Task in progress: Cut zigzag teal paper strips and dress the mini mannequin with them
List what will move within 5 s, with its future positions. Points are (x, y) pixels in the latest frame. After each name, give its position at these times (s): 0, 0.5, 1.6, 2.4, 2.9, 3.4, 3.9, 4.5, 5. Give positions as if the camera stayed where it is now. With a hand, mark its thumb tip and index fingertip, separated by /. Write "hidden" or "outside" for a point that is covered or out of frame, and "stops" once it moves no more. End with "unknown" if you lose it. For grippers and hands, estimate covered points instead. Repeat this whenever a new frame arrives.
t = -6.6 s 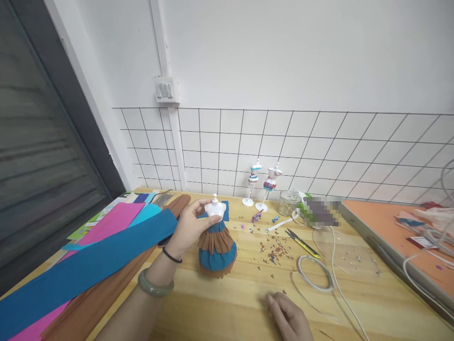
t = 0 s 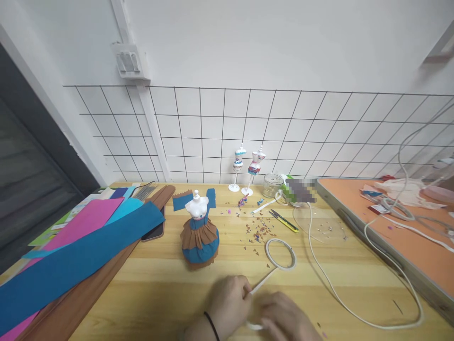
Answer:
roll of white tape: (281, 253) (282, 258) (272, 253) (240, 210) (242, 196) (248, 231) (249, 221) (233, 200) (231, 197)
left hand: (246, 296)/(251, 298) (237, 289)/(241, 297) (197, 280)/(211, 276) (183, 232)/(179, 246) (183, 215)/(182, 231) (187, 255)/(199, 253) (186, 240)/(195, 251) (191, 219)/(185, 233) (190, 212)/(188, 226)
right hand: (264, 322)/(257, 322) (280, 271)/(276, 270) (275, 269)/(275, 251) (244, 222)/(247, 224) (235, 197)/(246, 201) (248, 244)/(249, 249) (248, 235)/(251, 242) (226, 204)/(240, 207) (223, 201)/(241, 205)

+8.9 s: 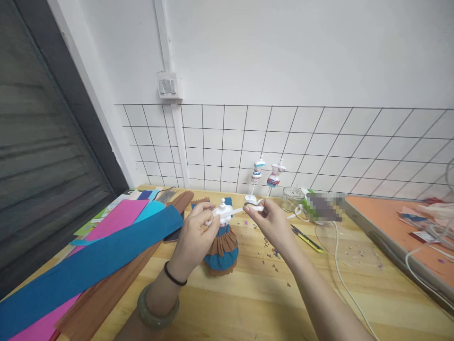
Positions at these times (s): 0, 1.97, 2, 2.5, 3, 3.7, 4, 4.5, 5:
mini mannequin in teal and brown paper skirt: (221, 240) (213, 247) (213, 247) (208, 246) (209, 239) (205, 236) stops
roll of white tape: (254, 207) hidden hidden hidden hidden (292, 306) stops
left hand: (218, 216)/(217, 232) (204, 211)/(201, 199) (203, 212)/(201, 200) (201, 215)/(199, 201) (205, 223)/(208, 206) (201, 225)/(206, 204) (203, 224)/(206, 202) (203, 220)/(204, 200) (204, 220)/(204, 198)

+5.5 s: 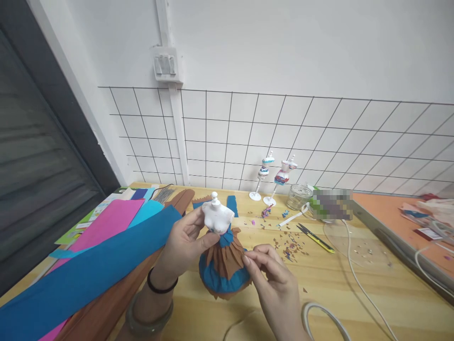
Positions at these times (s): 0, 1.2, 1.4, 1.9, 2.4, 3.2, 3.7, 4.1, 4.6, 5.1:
mini mannequin in teal and brown paper skirt: (223, 248) (221, 259) (221, 258) (222, 256) (221, 258) (222, 268) (224, 277) stops
left hand: (219, 233)/(217, 204) (208, 240)/(212, 208) (209, 240)/(213, 208) (211, 237)/(213, 206) (209, 242)/(213, 206) (212, 256)/(217, 215) (214, 268)/(221, 224) (215, 269)/(222, 227) stops
right hand: (247, 260)/(243, 259) (253, 251)/(250, 251) (252, 260)/(251, 255) (247, 268)/(241, 261) (251, 276)/(242, 272) (247, 267)/(245, 267) (246, 256)/(248, 258) (244, 265)/(244, 255) (243, 266)/(240, 253) (246, 268)/(242, 254)

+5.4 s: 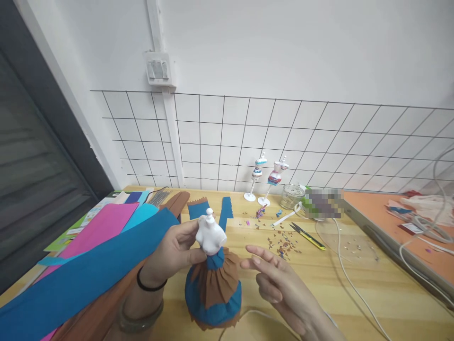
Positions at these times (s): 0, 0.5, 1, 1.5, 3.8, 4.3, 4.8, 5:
mini mannequin in teal and brown paper skirt: (213, 270) (215, 248) (221, 246) stops
roll of white tape: (319, 324) (319, 324) (319, 324) (319, 324) (345, 332) (343, 314) (317, 312) (318, 315)
left hand: (208, 252)/(215, 226) (219, 236)/(213, 204) (226, 231)/(221, 207) (227, 239)/(221, 206) outside unknown
right hand: (252, 256)/(248, 251) (242, 327)/(239, 336) (232, 322)/(234, 328) (237, 340)/(238, 336) unknown

